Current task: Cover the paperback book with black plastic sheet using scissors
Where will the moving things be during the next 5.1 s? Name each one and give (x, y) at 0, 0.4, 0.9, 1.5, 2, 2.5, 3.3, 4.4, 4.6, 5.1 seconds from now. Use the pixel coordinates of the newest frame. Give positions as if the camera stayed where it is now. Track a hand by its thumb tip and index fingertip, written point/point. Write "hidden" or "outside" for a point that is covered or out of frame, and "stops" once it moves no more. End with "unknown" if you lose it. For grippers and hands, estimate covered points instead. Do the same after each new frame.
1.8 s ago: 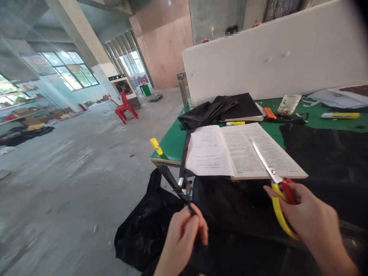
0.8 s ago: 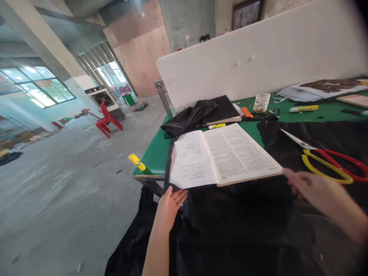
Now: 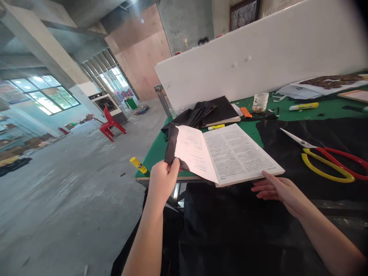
paperback book with black plastic cover: (213, 155) (237, 142) (236, 150) (236, 153) (237, 155) (236, 181) (233, 179) (234, 180) (234, 178) (248, 177)
left hand: (179, 160)/(180, 174) (254, 152)/(252, 155) (236, 183)/(236, 167) (217, 177)/(219, 181) (221, 177)/(217, 178) unknown
right hand: (262, 172)/(257, 184) (303, 167)/(290, 180) (281, 162)/(277, 148) (288, 158)/(292, 171) (296, 167)/(279, 191) (272, 177)/(262, 178) (267, 196)/(256, 188) (266, 188)/(259, 188) (266, 185)/(257, 183) (285, 184)/(279, 184)

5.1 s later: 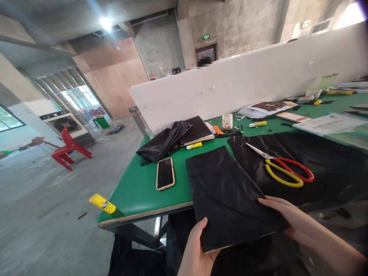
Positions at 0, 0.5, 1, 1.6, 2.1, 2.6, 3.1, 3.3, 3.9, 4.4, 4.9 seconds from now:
paperback book with black plastic cover: (228, 196) (228, 191) (222, 183) (226, 183) (226, 183) (226, 183) (226, 183) (226, 183) (225, 181) (224, 183) (200, 189)
left hand: (209, 226)/(209, 216) (206, 224)/(203, 212) (195, 217)/(198, 213) (230, 198)/(219, 177) (235, 221)/(223, 191) (241, 243)/(237, 211) (202, 244)/(204, 222) (193, 245)/(191, 227) (257, 218)/(254, 202) (215, 193)/(216, 189) (157, 228)/(161, 225)
right hand: (259, 199)/(254, 199) (258, 196)/(250, 190) unknown

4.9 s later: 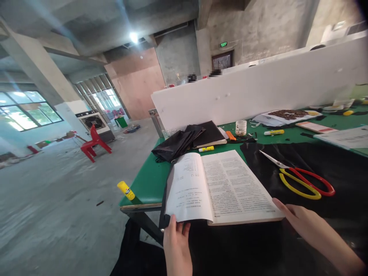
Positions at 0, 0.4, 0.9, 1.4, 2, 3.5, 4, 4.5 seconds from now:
paperback book with black plastic cover: (212, 188) (209, 189) (207, 188) (207, 185) (197, 185) stops
left hand: (172, 215)/(175, 214) (160, 223)/(165, 226) (163, 220)/(165, 220) (157, 220)/(160, 219) (156, 221)/(156, 223) (153, 225)/(154, 227) (153, 226)/(154, 225) (154, 224)/(156, 225)

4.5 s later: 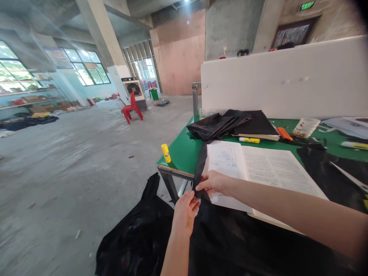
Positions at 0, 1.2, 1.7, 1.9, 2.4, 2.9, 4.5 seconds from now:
left hand: (194, 191)/(193, 192) (191, 191)/(191, 193) (188, 191)/(189, 189) (191, 192)/(191, 189) (192, 192)/(191, 190) (191, 190)/(190, 190) (201, 179)/(198, 191)
right hand: (196, 190)/(198, 186) (193, 189)/(196, 186) (192, 187)/(194, 185) (193, 188)/(195, 185) (195, 188)/(195, 186) (200, 183)/(200, 184) (216, 140)/(213, 142)

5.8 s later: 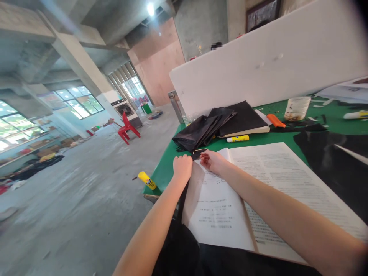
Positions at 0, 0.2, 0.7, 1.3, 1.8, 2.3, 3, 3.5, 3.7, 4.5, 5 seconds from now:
right hand: (203, 149)/(200, 151) (204, 148)/(201, 150) (196, 154)/(195, 156) (191, 171)/(192, 166) (191, 168)/(188, 159) (191, 168)/(191, 163) (191, 168)/(191, 163) stops

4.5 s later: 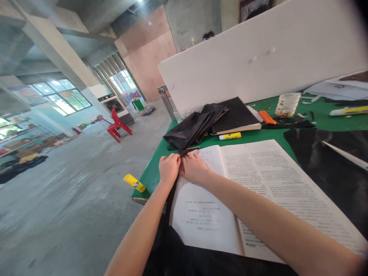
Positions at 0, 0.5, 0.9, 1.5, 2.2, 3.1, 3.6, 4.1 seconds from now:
paperback book with black plastic cover: (232, 195) (233, 195) (232, 195) (232, 195) (234, 193) (237, 201) (238, 209) (237, 213)
left hand: (179, 158)/(180, 158) (179, 157)/(181, 158) (179, 157)/(180, 157) (180, 157)/(181, 158) (177, 157)/(178, 157) (169, 165)/(170, 160) (151, 236)/(159, 254) (146, 238)/(149, 262)
right hand: (181, 168)/(182, 160) (181, 168)/(182, 160) (181, 167)/(181, 159) (181, 168)/(182, 159) (191, 215)/(195, 194) (221, 261)/(213, 246) (225, 262)/(221, 240) (237, 264)/(226, 247)

